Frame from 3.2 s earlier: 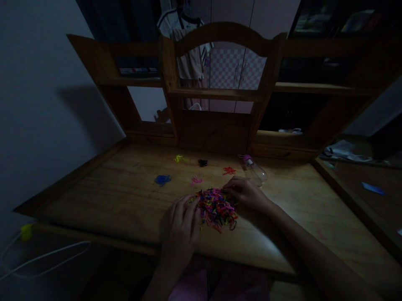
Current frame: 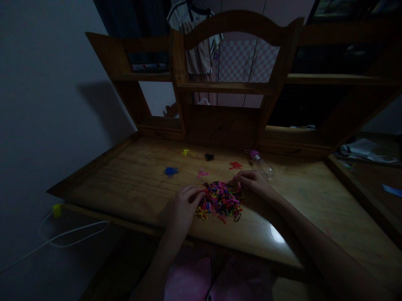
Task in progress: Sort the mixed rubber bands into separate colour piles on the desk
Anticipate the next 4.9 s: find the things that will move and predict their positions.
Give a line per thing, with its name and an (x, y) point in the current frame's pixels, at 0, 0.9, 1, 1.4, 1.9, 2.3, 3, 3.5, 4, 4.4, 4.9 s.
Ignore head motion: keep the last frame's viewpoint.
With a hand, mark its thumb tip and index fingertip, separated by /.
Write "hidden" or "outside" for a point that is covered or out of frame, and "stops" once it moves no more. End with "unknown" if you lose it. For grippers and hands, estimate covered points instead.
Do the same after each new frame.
red rubber band: (206, 192) (204, 189) (204, 189) (215, 190) (221, 194) (220, 196) (240, 167) (239, 166) hidden hidden hidden
left hand: (203, 193)/(206, 190) (202, 192)/(204, 191) (202, 190)/(202, 190) (212, 194)/(213, 191) (220, 198)/(220, 196) (221, 200)/(223, 202) (202, 195)/(203, 198) (193, 192)/(195, 194) (199, 201)/(201, 199) (206, 214)/(211, 211) (208, 211)/(213, 210)
right hand: (237, 177)/(240, 188) (237, 178)/(239, 188) (237, 177)/(239, 188) (223, 196)/(219, 180) (225, 194)/(221, 192) (224, 198)/(218, 195) (245, 169)/(243, 169) (243, 168)/(241, 168) (236, 189)/(234, 187) (238, 212)/(234, 198) (235, 203)/(236, 201)

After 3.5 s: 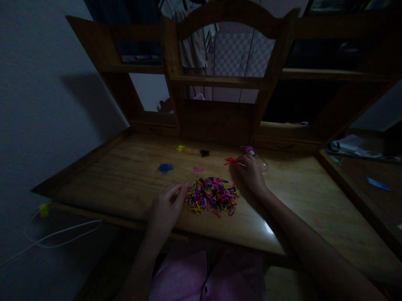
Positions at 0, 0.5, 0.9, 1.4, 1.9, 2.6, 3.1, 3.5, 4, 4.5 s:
pink rubber band: hidden hidden hidden (206, 205) (204, 200) (222, 190) (220, 189) (200, 169) (197, 169) hidden
left hand: (187, 187)/(190, 189) (193, 197)/(196, 194) (200, 209)/(206, 206) (202, 206)/(208, 205) (201, 202)/(204, 199) (218, 192)/(223, 189) (217, 191)/(219, 190) (198, 169)/(198, 169) (197, 168)/(197, 168) (214, 200)/(214, 195)
right hand: (238, 164)/(235, 163) (231, 184)/(228, 182) (233, 206)/(228, 193) (230, 197)/(231, 196) (230, 194)/(229, 192) (223, 194)/(223, 193) (222, 196)/(223, 193) (224, 197)/(224, 194) (226, 194)/(225, 193) (225, 189)/(224, 190)

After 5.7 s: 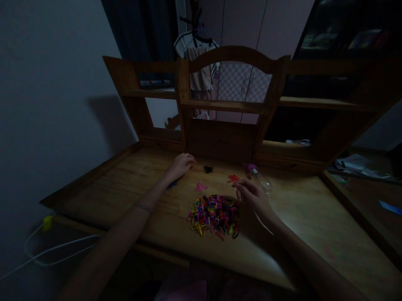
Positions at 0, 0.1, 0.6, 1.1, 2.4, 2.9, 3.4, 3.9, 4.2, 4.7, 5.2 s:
yellow rubber band: hidden hidden hidden hidden (231, 202) (223, 213) (182, 162) (184, 160) (187, 161) stops
left hand: (191, 165)/(196, 165) (191, 167)/(199, 167) (188, 164)/(193, 163) (198, 215)/(196, 220) (198, 215)/(197, 220) (224, 217)/(223, 219) (181, 161)/(180, 161) (183, 158)/(185, 158) (187, 158)/(188, 159) (187, 161)/(188, 162) (184, 161)/(186, 161)
right hand: (237, 184)/(235, 188) (236, 185)/(234, 188) (235, 187)/(234, 189) (232, 197)/(231, 194) (233, 206)/(232, 204) (227, 214)/(225, 212) (229, 202)/(224, 189) (231, 193)/(229, 194) (235, 187)/(233, 189) (235, 188)/(234, 190) (233, 199)/(231, 198)

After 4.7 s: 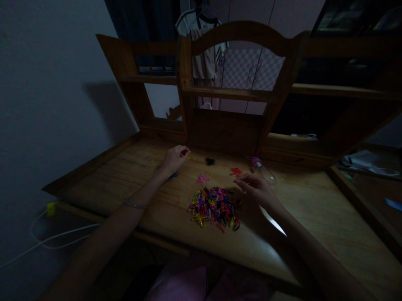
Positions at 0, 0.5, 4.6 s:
left hand: (189, 152)/(190, 154) (186, 152)/(187, 153) (207, 174)/(210, 172)
right hand: (238, 181)/(236, 183) (235, 192)/(233, 191) unknown

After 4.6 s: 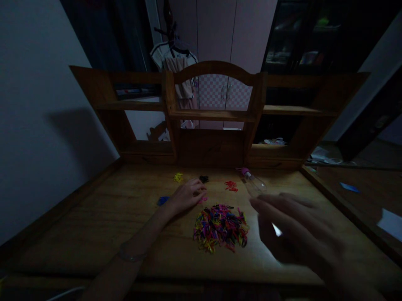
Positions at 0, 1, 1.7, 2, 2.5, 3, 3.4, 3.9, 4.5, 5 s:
left hand: (206, 192)/(208, 190) (222, 210)/(221, 208) (225, 211)/(223, 205) (223, 207)/(221, 206) (222, 207)/(220, 208) (219, 205)/(225, 202) (218, 205)/(223, 206) (220, 204)/(222, 204) (216, 203)/(221, 203) (217, 201)/(224, 201)

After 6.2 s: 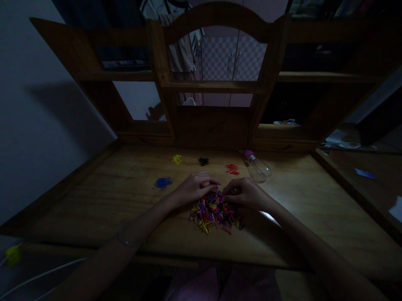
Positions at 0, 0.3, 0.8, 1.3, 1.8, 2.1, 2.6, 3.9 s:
small bunch of pink rubber bands: hidden (222, 192) (225, 188) (221, 189) (198, 172) (201, 178) (199, 180) hidden
left hand: (216, 187)/(220, 186) (216, 187)/(220, 186) (219, 189)/(222, 187) (219, 190)/(226, 186) (199, 174)/(203, 173) (199, 178)/(204, 177) (199, 178)/(203, 179) (207, 182)/(215, 182)
right hand: (226, 198)/(225, 196) (226, 196)/(225, 196) (227, 190)/(226, 190) (224, 187)/(227, 184) (233, 175)/(230, 178) (236, 174)/(233, 178) (235, 176)/(232, 180) (231, 191)/(235, 190)

